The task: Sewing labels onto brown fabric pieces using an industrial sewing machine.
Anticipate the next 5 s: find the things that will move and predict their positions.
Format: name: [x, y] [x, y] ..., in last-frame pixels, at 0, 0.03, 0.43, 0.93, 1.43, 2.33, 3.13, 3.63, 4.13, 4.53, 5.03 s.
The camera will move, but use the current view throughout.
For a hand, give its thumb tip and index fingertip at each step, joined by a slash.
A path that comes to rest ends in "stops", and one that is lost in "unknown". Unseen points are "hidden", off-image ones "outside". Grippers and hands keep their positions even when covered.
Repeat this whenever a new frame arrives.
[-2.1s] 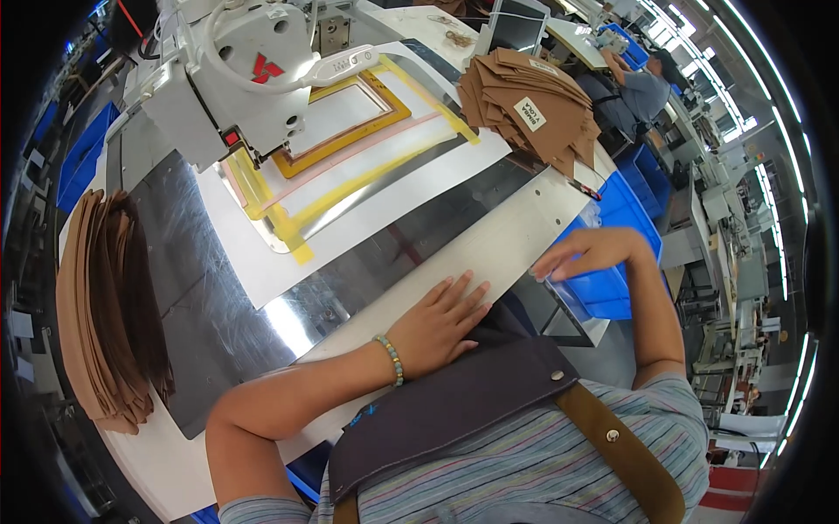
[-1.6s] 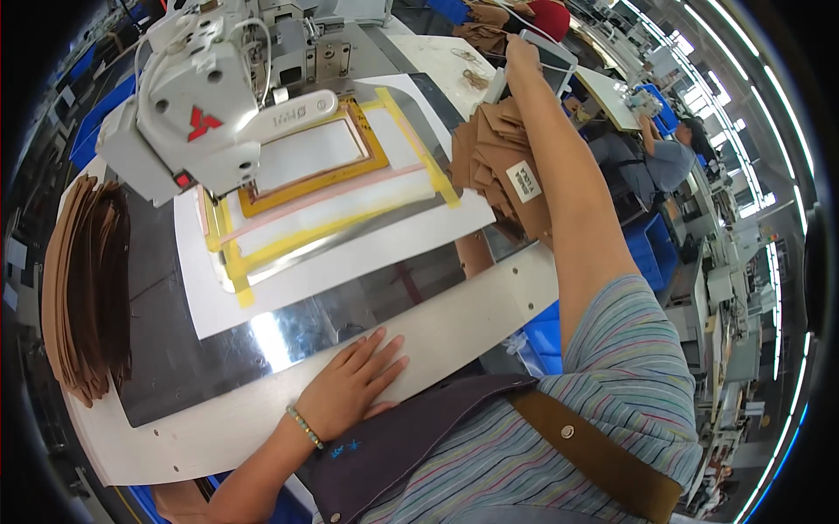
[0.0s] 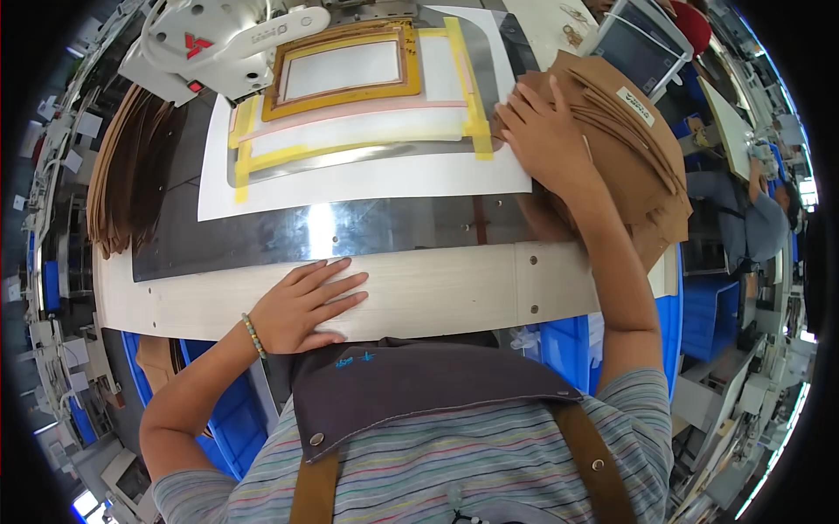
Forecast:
white translucent backing sheet: hidden hidden hidden [327, 143] [322, 140] [315, 141] [308, 133] [318, 86] [329, 84] stops
left hand: [343, 341]/[362, 293] [344, 341]/[363, 293] [325, 254]/[338, 216] [301, 175]/[303, 139] [295, 166]/[289, 142] [288, 159]/[281, 150] [267, 150]/[266, 138] [295, 160]/[285, 122] [300, 153]/[283, 119] [295, 151]/[281, 118] [294, 151]/[282, 120]
right hand: [500, 125]/[495, 99] [503, 129]/[498, 104] [382, 160]/[371, 125] [328, 190]/[335, 142] [329, 141]/[340, 117] [341, 142]/[343, 121] [327, 113]/[333, 110] [329, 84]/[329, 80] [319, 96]/[323, 86] [397, 79]/[398, 74] [409, 84]/[407, 83]

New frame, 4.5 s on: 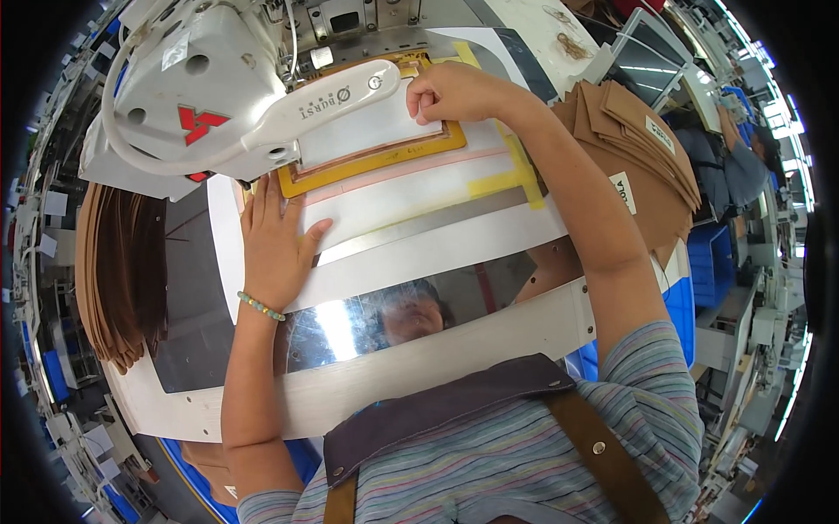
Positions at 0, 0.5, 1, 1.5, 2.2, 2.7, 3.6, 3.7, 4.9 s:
white translucent backing sheet: [364, 128] [362, 134] [360, 128] [347, 131] [346, 140] stops
brown fabric panel: hidden hidden hidden hidden [89, 244] [63, 253] [203, 315] [218, 306] [200, 269]
brown fabric panel: hidden hidden hidden hidden hidden hidden [111, 267] [112, 264] [109, 247]
left hand: [328, 221]/[297, 183] [327, 222]/[299, 185] [325, 219]/[298, 185] [335, 222]/[300, 191] [94, 235]/[91, 233] [100, 246]/[96, 236] [255, 343]/[257, 325] [266, 357]/[272, 338] [198, 369]/[193, 359]
right hand: [426, 124]/[424, 118] [439, 129]/[436, 127] [403, 87]/[407, 93] [336, 146]/[338, 146] [440, 115]/[428, 117] [442, 117]/[427, 115] [175, 263]/[166, 239] [176, 246]/[169, 221] [309, 258]/[284, 255]

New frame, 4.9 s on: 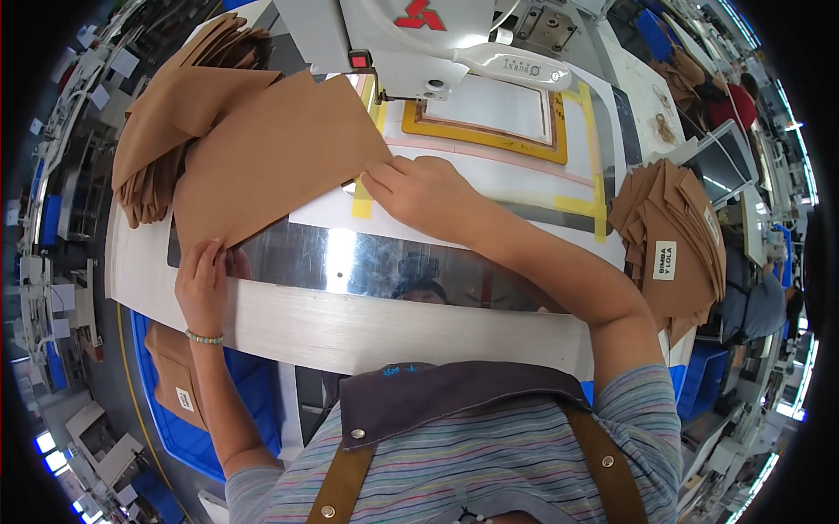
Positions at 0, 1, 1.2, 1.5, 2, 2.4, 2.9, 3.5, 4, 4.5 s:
brown fabric panel: [278, 155] [467, 106] [484, 104] [493, 110] [494, 110] [490, 108] [478, 111] [489, 107] [498, 112] [479, 111]
left hand: [216, 253]/[218, 240] [336, 144]/[358, 128] [364, 142]/[388, 128] [356, 151]/[371, 122] [357, 158]/[371, 127] [360, 155]/[372, 119] [364, 165]/[371, 132] [355, 165]/[366, 132] [355, 163]/[365, 133] [352, 157]/[364, 127]
right hand: [391, 192]/[370, 178] [562, 183]/[560, 178] [582, 176]/[581, 173] [574, 194]/[585, 170] [573, 197]/[581, 175] [579, 196]/[586, 175] [580, 198]/[588, 174] [574, 198]/[586, 174] [570, 199]/[583, 177] [661, 258]/[668, 262]

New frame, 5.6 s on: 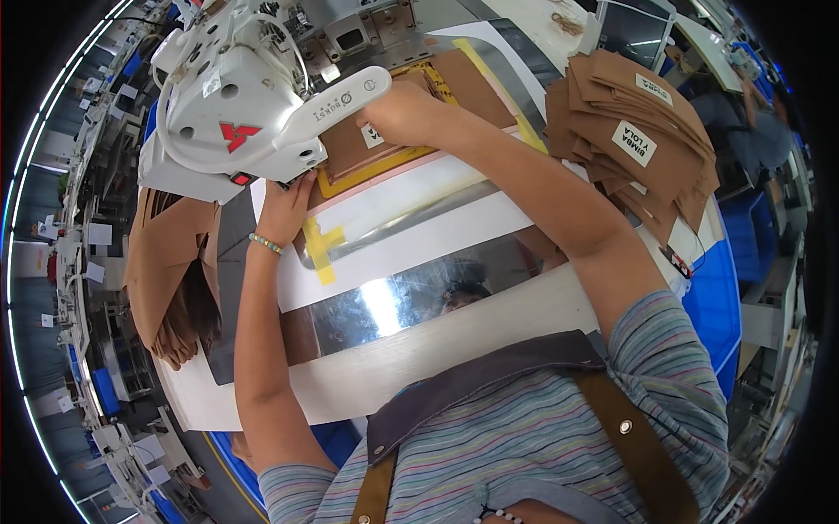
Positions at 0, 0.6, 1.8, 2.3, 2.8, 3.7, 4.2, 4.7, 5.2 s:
brown fabric panel: [361, 144] [399, 108] [401, 105] [396, 103] [393, 173] [411, 159] [402, 162] [392, 163] [382, 172]
white BIMBA Y LOLA label: [372, 134] [394, 119] hidden hidden [381, 171] [404, 185] [404, 185] [404, 185] [379, 196]
left hand: [313, 175]/[314, 158] [320, 157]/[325, 135] [303, 156]/[307, 137] [285, 167]/[292, 152] [272, 198]/[283, 189] [365, 218]/[368, 182] [371, 214]/[369, 177] [372, 213]/[364, 179] [376, 216]/[375, 184]
right hand: [380, 125]/[365, 126] [364, 163]/[340, 174] [358, 157]/[339, 166] [349, 139]/[334, 139] [359, 155]/[338, 157] [479, 166]/[457, 142] [471, 158]/[447, 135] [458, 155]/[440, 138] [435, 159]/[415, 149]

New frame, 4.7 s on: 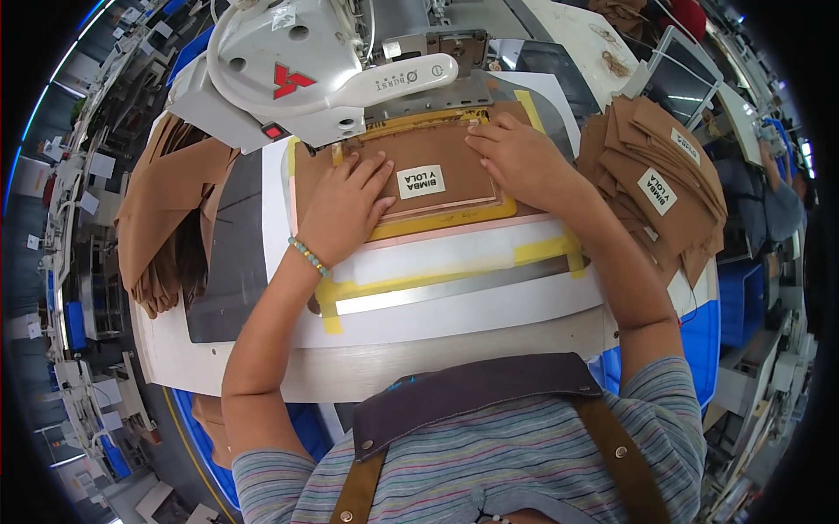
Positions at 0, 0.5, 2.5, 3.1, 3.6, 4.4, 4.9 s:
brown fabric panel: [419, 155] [408, 163] [320, 185] [311, 173] [308, 153] [321, 153] [321, 157]
white BIMBA Y LOLA label: [421, 181] [398, 185] [310, 199] [306, 187] [306, 161] [310, 143] [310, 143]
left hand: [388, 200]/[388, 164] [392, 203]/[399, 172] [345, 244]/[357, 209] [349, 232]/[360, 197] [349, 198]/[357, 168] [283, 169]/[285, 144] [237, 181]/[230, 167]
right hand: [486, 162]/[472, 142] [463, 161]/[445, 146] [392, 246]/[375, 229] [390, 245]/[373, 216] [396, 218]/[388, 202] [395, 217]/[390, 208] [479, 159]/[469, 148]

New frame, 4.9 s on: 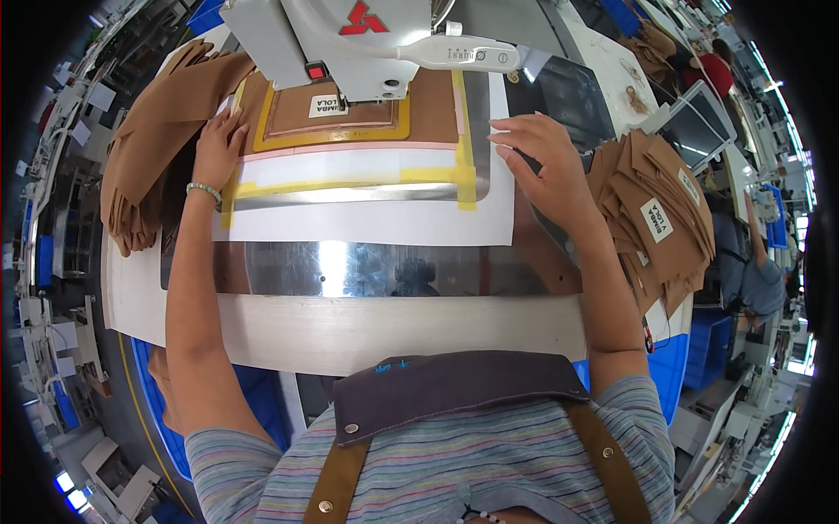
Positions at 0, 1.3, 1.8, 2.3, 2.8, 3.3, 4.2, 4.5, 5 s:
brown fabric panel: [338, 118] [315, 118] [143, 344] [175, 371] [181, 387] stops
white BIMBA Y LOLA label: [328, 105] [316, 116] [156, 367] [168, 382] [190, 408] stops
white translucent backing sheet: hidden hidden hidden hidden [411, 164] [426, 159] [412, 105] [417, 103] [443, 101]
left hand: [241, 128]/[236, 113] [236, 116]/[245, 120] [152, 427]/[152, 431] [181, 405]/[167, 410] [164, 236]/[170, 217] [418, 169]/[417, 147] [379, 170]/[368, 136] [383, 169]/[371, 123] [377, 167]/[364, 124]
right hand: [502, 151]/[495, 139] [423, 173]/[432, 160] [432, 163]/[442, 158] [442, 143]/[441, 148] [431, 178]/[441, 168] [446, 170]/[448, 165] [413, 118]/[413, 117] [429, 114]/[429, 110] [501, 125]/[495, 117]

